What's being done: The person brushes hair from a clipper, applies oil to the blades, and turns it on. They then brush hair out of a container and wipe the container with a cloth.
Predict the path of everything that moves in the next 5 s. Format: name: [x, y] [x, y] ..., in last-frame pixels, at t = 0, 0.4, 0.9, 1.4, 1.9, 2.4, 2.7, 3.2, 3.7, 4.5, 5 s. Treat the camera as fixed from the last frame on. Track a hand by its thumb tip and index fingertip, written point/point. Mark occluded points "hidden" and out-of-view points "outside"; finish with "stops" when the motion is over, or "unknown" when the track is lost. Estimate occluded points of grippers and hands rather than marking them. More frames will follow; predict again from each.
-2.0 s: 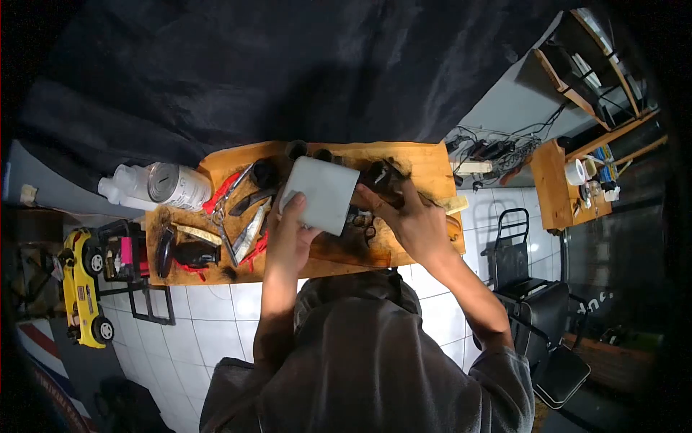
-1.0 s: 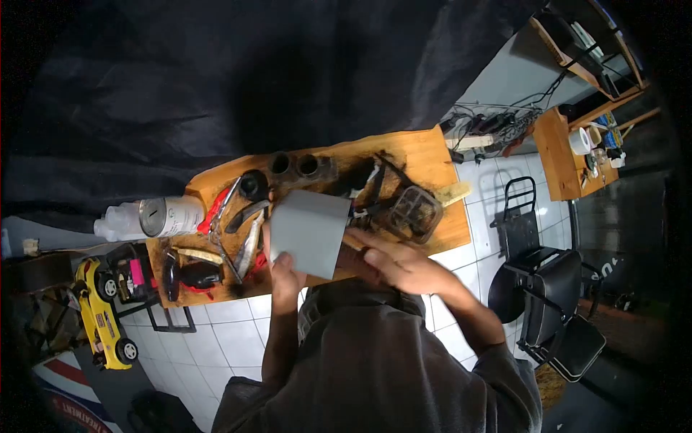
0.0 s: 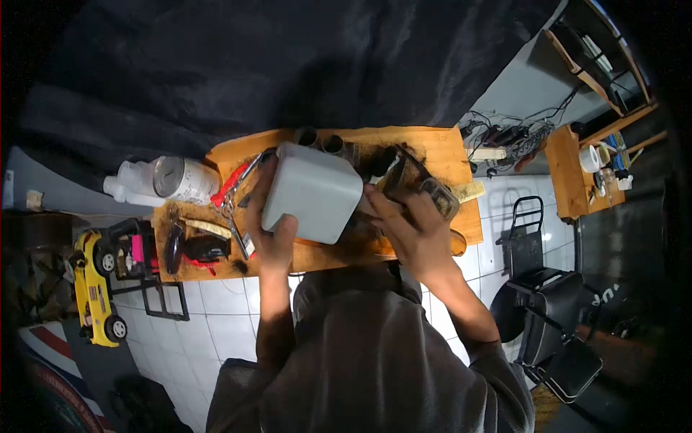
light gray square plastic container: [311, 194] [299, 175] [306, 168] [314, 173] [317, 174] [313, 174] [296, 170] [291, 159] [295, 171] [316, 175] [319, 176]
wooden-handled brush: [368, 208] [362, 203] hidden hidden hidden hidden [363, 191] [342, 192] [344, 197] hidden hidden
left hand: [286, 207]/[268, 169] [298, 193]/[252, 146] [301, 180]/[243, 147] [294, 174]/[260, 154] [292, 174]/[264, 153] [296, 175]/[263, 155] [273, 170]/[253, 158] [264, 152]/[254, 149] [263, 163]/[256, 158] [284, 167]/[274, 149] [291, 181]/[278, 153]
right hand: [381, 227]/[373, 197] [376, 212]/[365, 187] [356, 202]/[348, 184] [345, 215]/[340, 200] [345, 209]/[342, 193] [340, 221]/[336, 200] [365, 210]/[358, 189] [350, 205]/[341, 178] [336, 211]/[335, 192] [339, 223]/[332, 204] [343, 219]/[344, 200]

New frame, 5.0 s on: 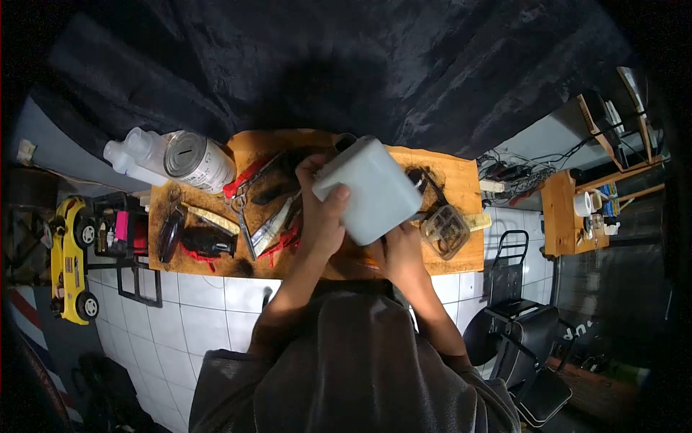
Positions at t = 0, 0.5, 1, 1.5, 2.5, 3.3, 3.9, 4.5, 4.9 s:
light gray square plastic container: [368, 189] [376, 200] [369, 196] [374, 199] [394, 200] [381, 198] [382, 200] [391, 203] [380, 205]
left hand: [346, 190]/[321, 156] [346, 207]/[328, 158] [331, 179]/[334, 153] [344, 211]/[351, 154] [378, 217]/[349, 160] [367, 222]/[345, 171] [361, 222]/[347, 173] [369, 230]/[354, 171] [371, 221]/[348, 166]
right hand: [373, 234]/[377, 216] [377, 238]/[377, 221] [362, 234]/[363, 220] [369, 249]/[365, 224] [360, 264]/[377, 215] [371, 260]/[376, 218] [368, 261]/[376, 217] [357, 258]/[369, 220] [371, 260]/[378, 221]

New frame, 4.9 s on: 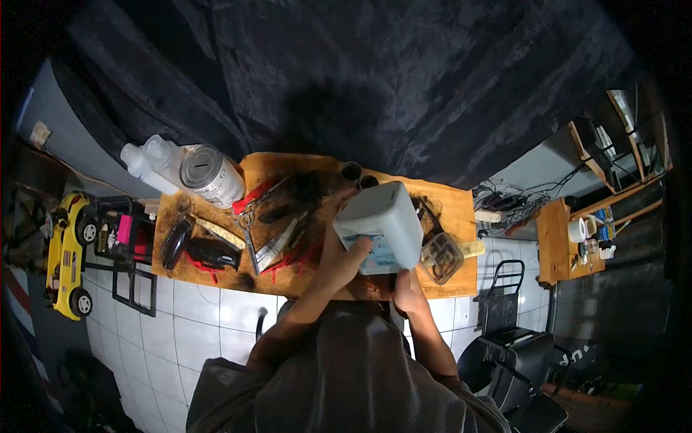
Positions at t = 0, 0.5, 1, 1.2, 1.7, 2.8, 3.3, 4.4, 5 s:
wooden-handled brush: [391, 287] [386, 297] [389, 302] [391, 302] [395, 303] hidden [396, 308] hidden hidden
left hand: [371, 241]/[352, 192] [359, 239]/[351, 192] [369, 237]/[360, 187] [371, 237]/[355, 186] [366, 258]/[358, 190] [386, 247]/[357, 192] [388, 260]/[360, 190] [380, 249]/[358, 202] [378, 260]/[363, 203]
right hand: [369, 280]/[377, 244] [379, 289]/[378, 249] [393, 278]/[383, 250] [377, 276]/[382, 239] [394, 279]/[384, 254] [371, 274]/[378, 240] [420, 263]/[379, 253] [358, 276]/[364, 247] [374, 286]/[374, 249]

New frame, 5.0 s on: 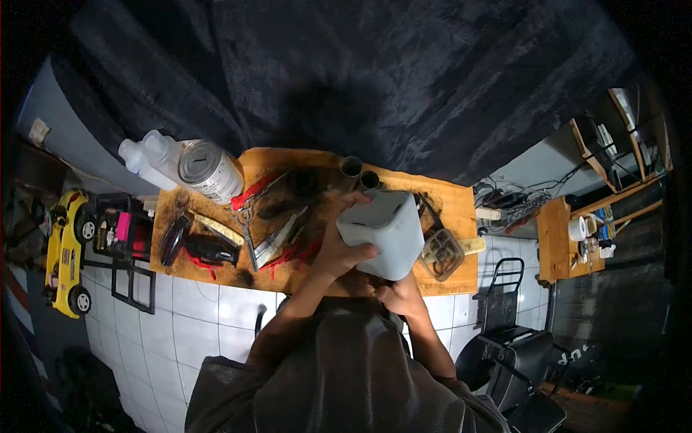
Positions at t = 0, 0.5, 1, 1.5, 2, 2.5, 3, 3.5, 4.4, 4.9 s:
light gray square plastic container: [382, 233] [387, 222] [377, 231] [376, 226] [387, 220] [375, 219] [381, 222] [403, 218] [379, 223] [397, 214]
left hand: [378, 256]/[363, 198] [370, 238]/[349, 185] [369, 248]/[352, 197] [369, 231]/[359, 194] [362, 221]/[353, 182] [358, 228]/[350, 193] [384, 240]/[353, 196] [384, 247]/[361, 190] [378, 245]/[351, 195] [375, 240]/[351, 190]
right hand: [375, 282]/[374, 245] [390, 254]/[384, 241] [386, 286]/[376, 252] [353, 272]/[364, 236] [376, 259]/[378, 237] [381, 272]/[374, 249] [361, 273]/[369, 239] [377, 261]/[384, 235] [364, 271]/[372, 235] [382, 260]/[386, 237]

